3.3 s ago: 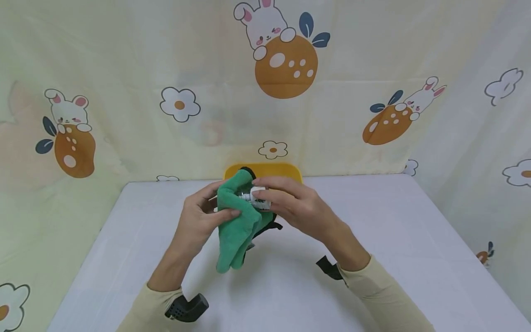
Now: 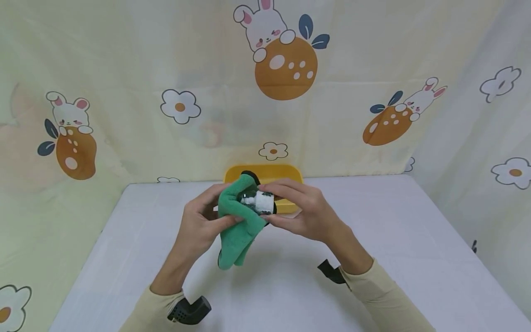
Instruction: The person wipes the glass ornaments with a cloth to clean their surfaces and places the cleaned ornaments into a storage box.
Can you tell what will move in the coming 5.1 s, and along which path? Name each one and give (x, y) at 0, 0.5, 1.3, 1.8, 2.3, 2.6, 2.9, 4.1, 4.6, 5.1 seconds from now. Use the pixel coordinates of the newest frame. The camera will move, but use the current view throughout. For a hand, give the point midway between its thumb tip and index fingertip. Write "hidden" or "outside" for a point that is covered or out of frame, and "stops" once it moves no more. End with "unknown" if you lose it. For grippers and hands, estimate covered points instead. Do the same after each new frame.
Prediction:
right hand: (271, 205) (269, 203) (265, 198) (262, 198) (266, 204) (265, 208) (266, 207) (270, 196) (270, 205) (273, 199)

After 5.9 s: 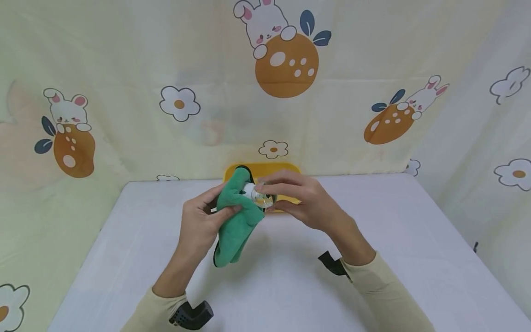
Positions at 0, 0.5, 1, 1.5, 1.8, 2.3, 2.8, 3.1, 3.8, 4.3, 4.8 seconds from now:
right hand: (272, 201) (274, 202) (276, 199) (271, 203) (272, 206) (271, 205) (271, 198) (269, 198) (264, 197) (262, 190) (264, 192)

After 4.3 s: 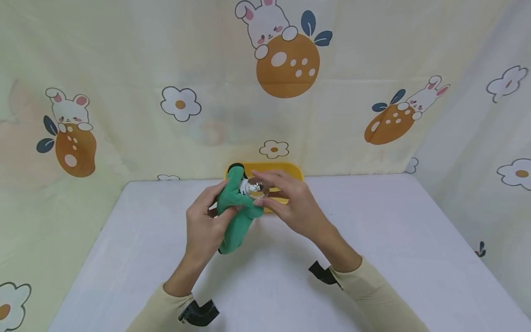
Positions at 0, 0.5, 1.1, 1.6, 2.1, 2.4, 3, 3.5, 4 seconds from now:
green cloth with black trim: (237, 209) (238, 208) (240, 216) (236, 225) (217, 231) (205, 234) (190, 240) (185, 245) (190, 255)
glass snow globe with white base: (254, 187) (257, 189) (260, 190) (261, 198) (268, 187) (270, 183) (270, 181) (273, 186) (274, 186)
left hand: (246, 191) (245, 190) (251, 193) (247, 202) (227, 206) (217, 210) (204, 215) (199, 219) (207, 229)
right hand: (263, 189) (266, 192) (270, 191) (271, 195) (277, 184) (279, 179) stops

